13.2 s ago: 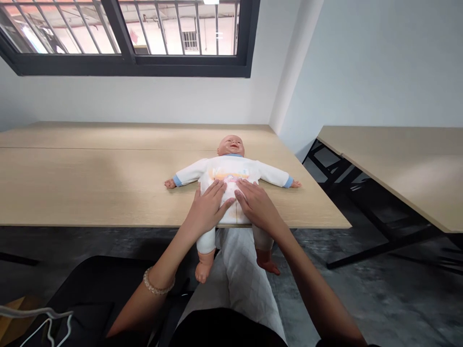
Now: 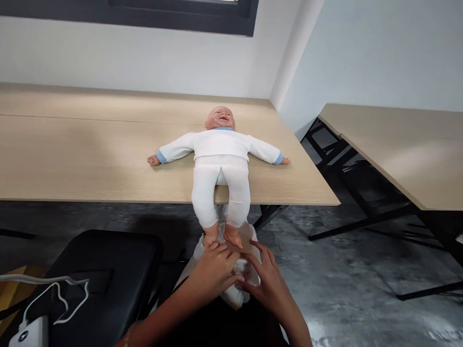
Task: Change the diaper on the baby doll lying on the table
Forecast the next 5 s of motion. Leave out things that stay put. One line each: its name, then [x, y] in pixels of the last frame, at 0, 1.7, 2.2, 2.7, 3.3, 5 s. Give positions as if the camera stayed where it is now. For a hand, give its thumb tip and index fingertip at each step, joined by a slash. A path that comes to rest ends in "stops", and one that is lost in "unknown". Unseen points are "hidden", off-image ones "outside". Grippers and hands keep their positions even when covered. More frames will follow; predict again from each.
white printed diaper: [235, 280] [230, 273] [233, 266] [236, 273] [240, 279] [239, 276]
right hand: [241, 281]/[238, 257] [250, 259]/[248, 261] [270, 237]/[283, 232] [256, 250]/[269, 236] [266, 260]/[274, 262] [258, 240]/[244, 241]

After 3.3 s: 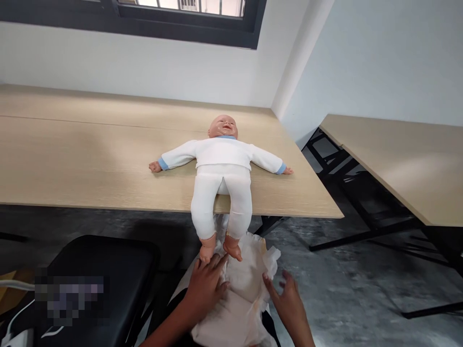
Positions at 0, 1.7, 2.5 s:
white printed diaper: [239, 294] [238, 291] [253, 277]
left hand: [224, 286]/[228, 260] [191, 228]/[205, 236] [182, 219]/[219, 238]
right hand: [266, 274]/[275, 275] [258, 252]/[244, 253] [267, 254]/[257, 258]

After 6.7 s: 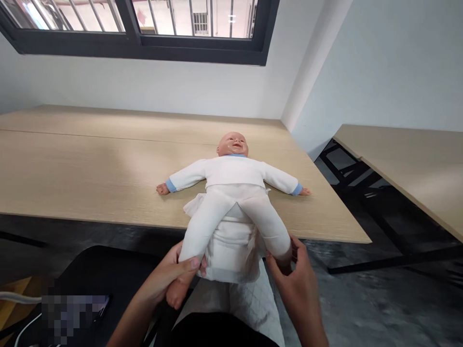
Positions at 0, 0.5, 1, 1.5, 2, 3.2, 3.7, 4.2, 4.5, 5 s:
white printed diaper: [231, 243] [231, 243] [229, 255] [232, 202] [233, 203] [233, 207] [228, 203] [227, 200] [231, 205] [236, 207]
left hand: [203, 258]/[204, 256] [206, 257]/[202, 236] [202, 260]/[204, 243] [209, 260]/[209, 247] [209, 240]/[196, 233] [256, 187]/[261, 188] [250, 180]/[257, 178] [249, 174]/[255, 172] [253, 186]/[259, 184] [256, 188]/[259, 189]
right hand: [268, 250]/[284, 236] [260, 256]/[281, 240] [255, 271]/[241, 265] [236, 170]/[239, 176] [235, 173]/[245, 179] [265, 194]/[264, 192] [258, 185]/[252, 192] unknown

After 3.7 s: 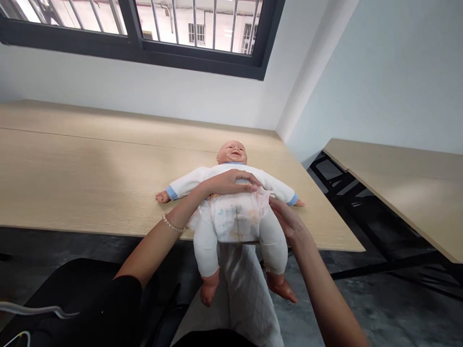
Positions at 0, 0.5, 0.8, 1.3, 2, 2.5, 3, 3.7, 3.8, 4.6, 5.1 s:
left hand: [257, 190]/[263, 189] [256, 185]/[260, 183] [259, 196]/[264, 194] [261, 198]/[263, 199] [261, 199]/[265, 198] [260, 193]/[260, 190] [260, 187]/[255, 185] [255, 167]/[253, 185] [256, 168]/[253, 186] [223, 204]/[229, 195] [202, 211]/[203, 210]

